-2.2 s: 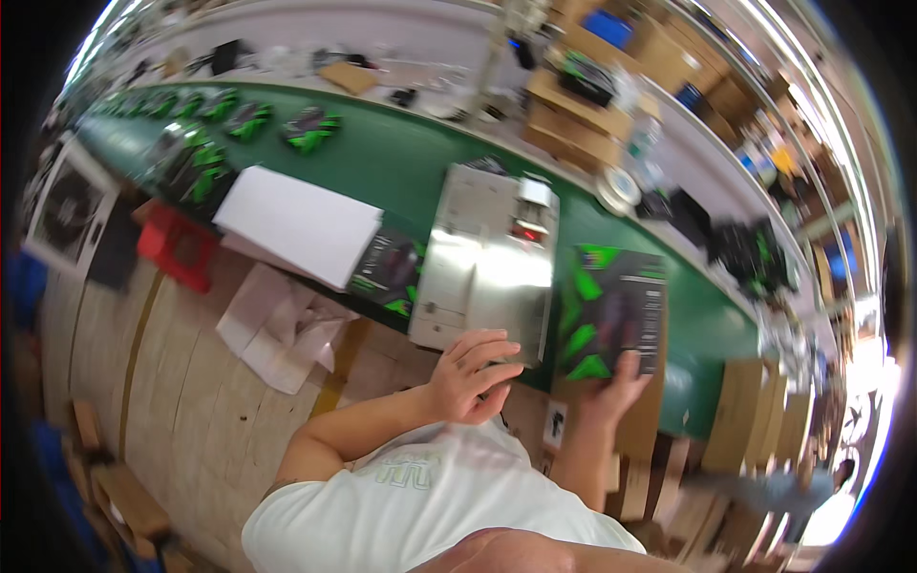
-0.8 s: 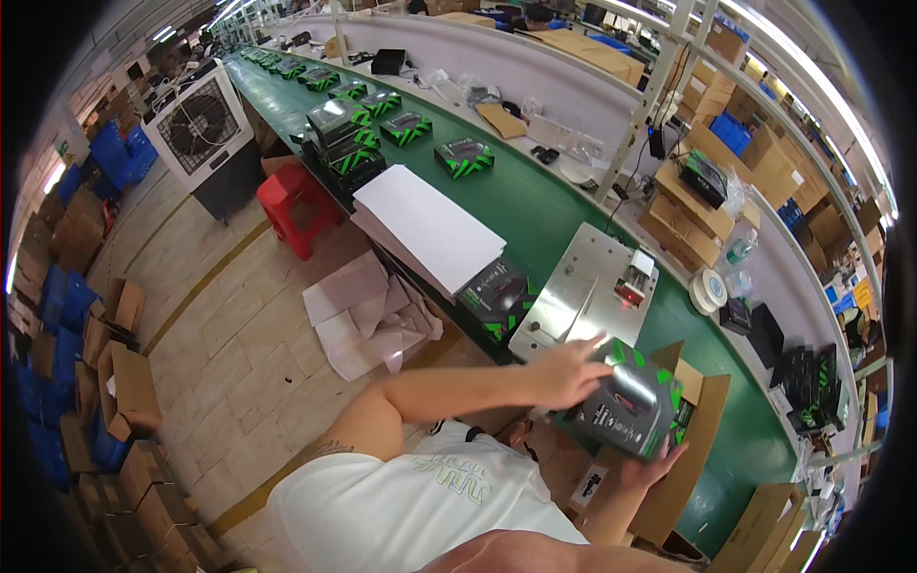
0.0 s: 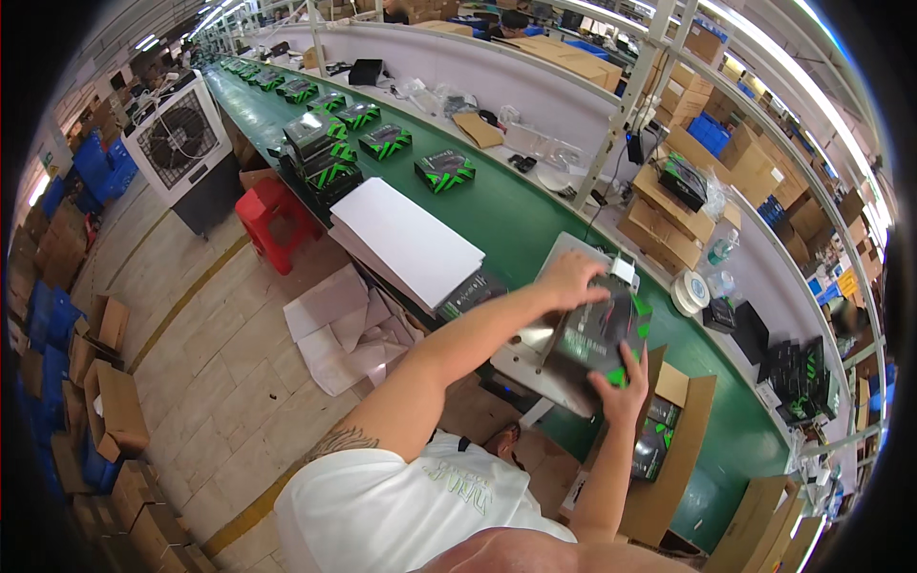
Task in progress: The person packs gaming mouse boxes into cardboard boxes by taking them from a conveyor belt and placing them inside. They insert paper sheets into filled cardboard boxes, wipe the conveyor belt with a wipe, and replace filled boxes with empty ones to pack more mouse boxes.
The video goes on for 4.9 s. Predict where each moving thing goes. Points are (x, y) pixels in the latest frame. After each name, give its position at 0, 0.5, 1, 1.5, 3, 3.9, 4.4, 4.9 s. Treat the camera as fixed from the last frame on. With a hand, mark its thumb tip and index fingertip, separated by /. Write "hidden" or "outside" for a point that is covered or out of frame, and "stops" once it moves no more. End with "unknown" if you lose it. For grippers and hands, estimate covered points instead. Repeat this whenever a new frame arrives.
black and green gaming mouse box: (602, 329) (586, 405) (579, 403) (581, 401) (641, 452) stops
left hand: (604, 300)/(601, 271) (574, 355)/(582, 337) (564, 348)/(572, 332) (563, 335)/(573, 325) (549, 337)/(556, 328) (544, 348)/(552, 343) (527, 355)/(536, 352) (519, 349)/(528, 341)
right hand: (588, 384)/(621, 352) (613, 451)/(624, 423) (637, 473)/(640, 442) (654, 465)/(638, 426) (647, 471)/(664, 473) (607, 494)/(634, 500) (653, 476)/(663, 476) (613, 309)/(630, 305)

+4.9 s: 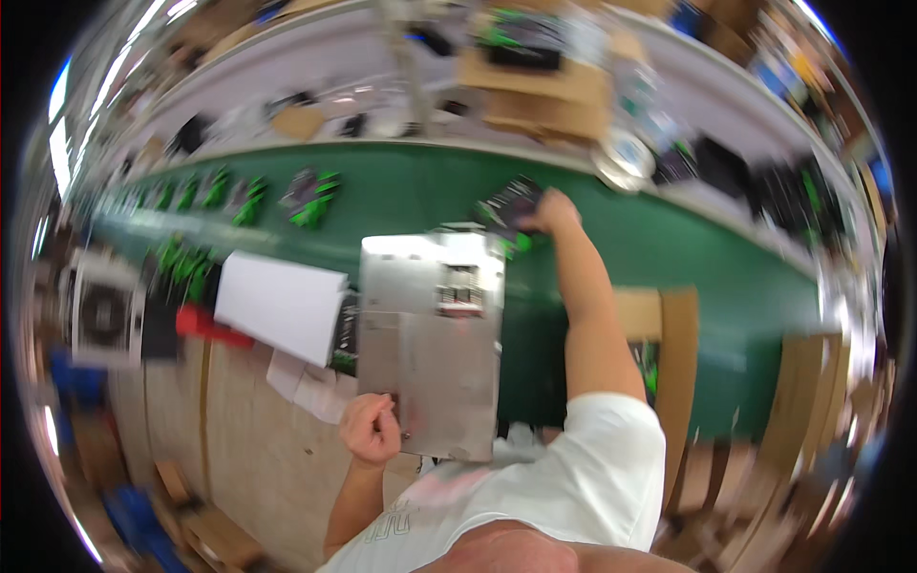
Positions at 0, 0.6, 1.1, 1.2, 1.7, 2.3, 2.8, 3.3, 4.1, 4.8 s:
black and green gaming mouse box: (513, 212) (490, 201) (614, 238) (625, 293) (471, 422) (470, 356) (525, 416) (467, 423) (470, 452) (467, 425)
left hand: (384, 407)/(386, 398) (409, 392)/(410, 385) (410, 409)/(416, 407) (408, 414)/(412, 411) (458, 476)/(458, 439) (470, 417)/(464, 368) (455, 447)/(458, 414) (453, 401)/(436, 341) (456, 406)/(456, 370) (354, 337)/(402, 337)
right hand: (524, 231)/(546, 209) (519, 210)/(520, 198) (661, 248)/(682, 243) (704, 305)/(712, 297) (511, 403)/(536, 360) (487, 418)/(496, 371) (596, 412)/(590, 392) (476, 474)/(498, 439) (482, 503)/(537, 437) (546, 393)/(535, 364)

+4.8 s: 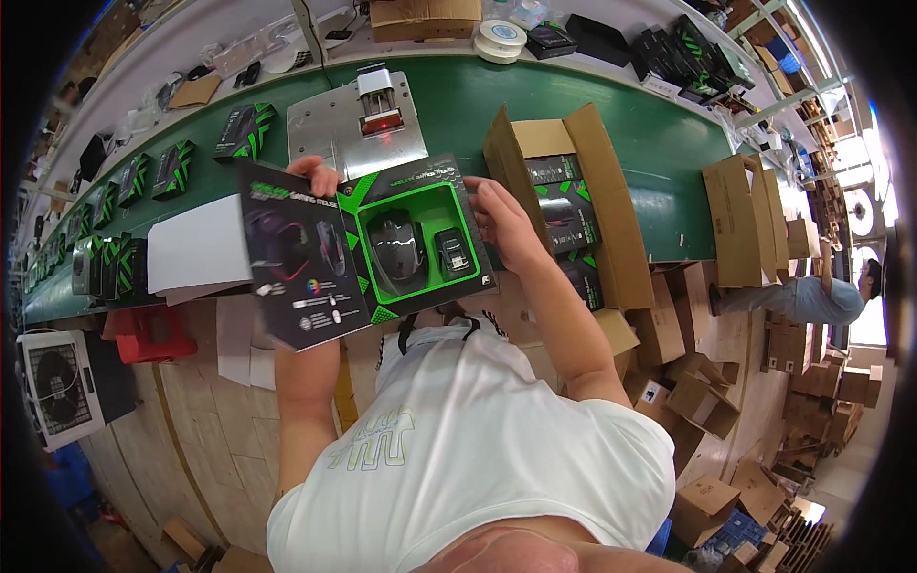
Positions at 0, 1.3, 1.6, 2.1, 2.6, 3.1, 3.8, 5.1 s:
black and green gaming mouse box: (415, 236) (584, 280) (593, 281) (588, 270) (583, 269) (570, 268) hidden hidden
white paper sheet: (196, 246) (196, 246) (196, 246) (191, 257) (182, 254) (475, 226) (625, 242) (583, 239)
left hand: (284, 174)/(330, 156) (257, 263)/(232, 252) (269, 254)/(250, 249) (255, 260)/(255, 255) (229, 255)/(227, 251) (470, 257)/(473, 251) (560, 312)/(557, 311) (548, 322)/(541, 320)
right hand: (482, 186)/(462, 180) (614, 298)/(626, 288) (583, 312)/(604, 293) (574, 290)/(600, 278) (562, 281)/(594, 272) (547, 292)/(583, 268) (614, 351)/(610, 334) (630, 317)/(638, 298)

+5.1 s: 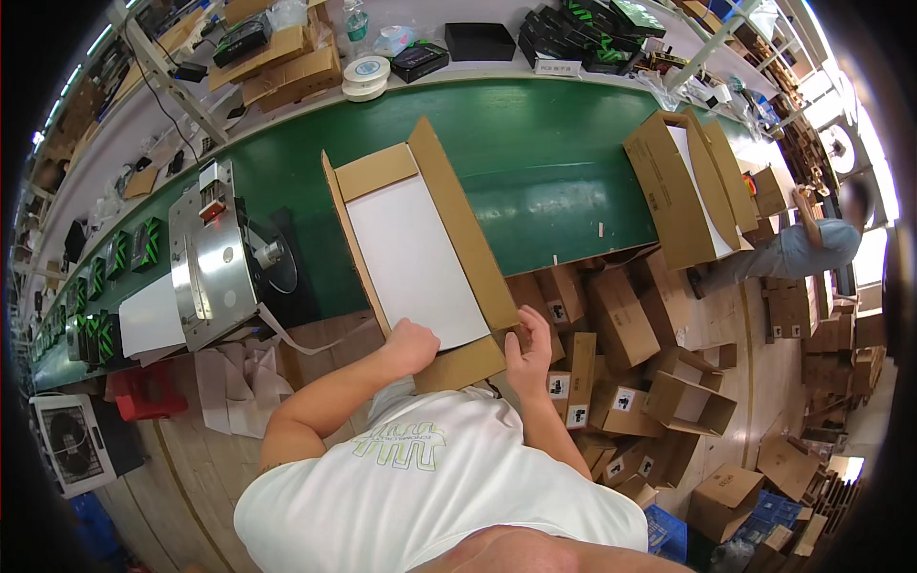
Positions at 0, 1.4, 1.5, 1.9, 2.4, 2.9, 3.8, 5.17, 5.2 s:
white paper sheet: (415, 265) (650, 184) stops
open brown cardboard box: (420, 258) (629, 187) stops
light blue pack of wipes: (394, 40) (394, 40) (394, 40) (398, 36) (418, 38) (421, 97) (425, 116) (453, 100) (454, 101)
left hand: (424, 353)/(419, 352) (546, 214)/(550, 211) (502, 172)/(506, 170) (403, 53)/(384, 37) (410, 67)/(411, 51) (409, 127)/(420, 113) (420, 148)/(416, 124) (439, 133)/(441, 115) (436, 137)/(443, 119)
right hand: (509, 337)/(516, 315) (556, 219)/(567, 207) (527, 199)/(542, 188) (508, 194)/(529, 181) (509, 198)/(530, 184) (510, 196)/(531, 183) (503, 195)/(524, 180) (499, 195)/(521, 180) unknown

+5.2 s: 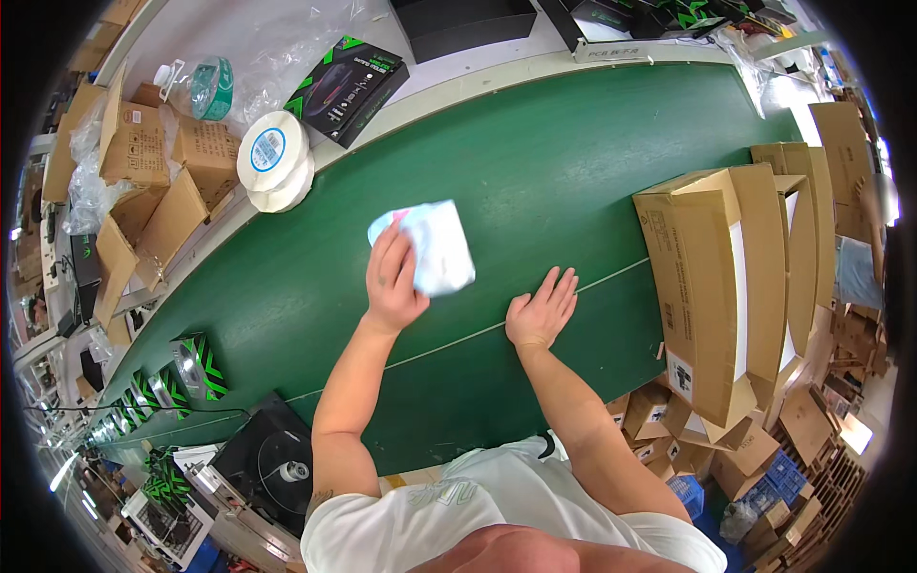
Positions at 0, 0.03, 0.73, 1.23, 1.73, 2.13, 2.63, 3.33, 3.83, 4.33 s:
light blue pack of wipes: (428, 249) (430, 235) (456, 89) outside (454, 2) (472, 13) (472, 13) (472, 13) hidden hidden
left hand: (421, 271)/(416, 240) (418, 265)/(420, 230) (433, 131)/(423, 93) outside (455, 28)/(452, 19) (499, 27)/(477, 8) (483, 44)/(481, 14) (464, 424)/(453, 400) (452, 418)/(450, 384) (440, 403)/(456, 369)

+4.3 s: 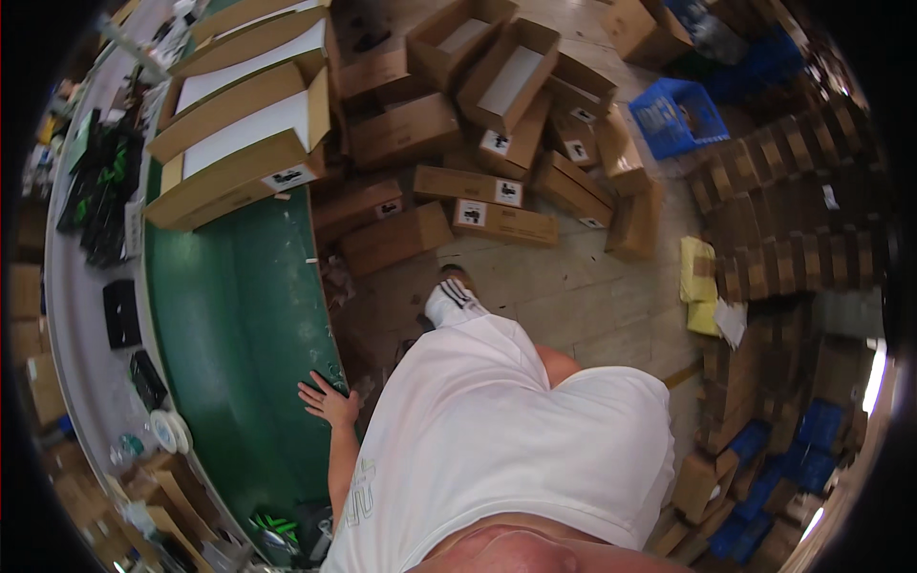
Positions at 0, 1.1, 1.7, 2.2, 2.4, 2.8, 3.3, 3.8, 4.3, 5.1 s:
black and green gaming mouse box: (275, 530) (275, 530) (275, 530) (275, 530) (275, 530) (275, 530) (275, 530) (275, 530) (275, 530) (262, 504)
open brown cardboard box: (507, 74) (507, 84) (480, 97) outside (275, 15) (281, 330) (305, 357) (299, 326) stops
left hand: (351, 394)/(307, 375) (488, 337)/(484, 343) (507, 339)/(505, 339) (515, 413)/(514, 411) (504, 409)/(503, 408) (478, 417)/(477, 415) (466, 436)/(465, 434) (454, 477)/(456, 472) (469, 493)/(471, 487) (488, 471)/(493, 464)
right hand: (536, 335)/(538, 334) (495, 126)/(500, 137) (524, 97)/(520, 105) (546, 33)/(537, 26) (456, 86)/(443, 74) (323, 259)/(316, 261) (331, 286)/(323, 283) (303, 323)/(286, 304) (258, 508)/(238, 494) (261, 488)/(240, 484)

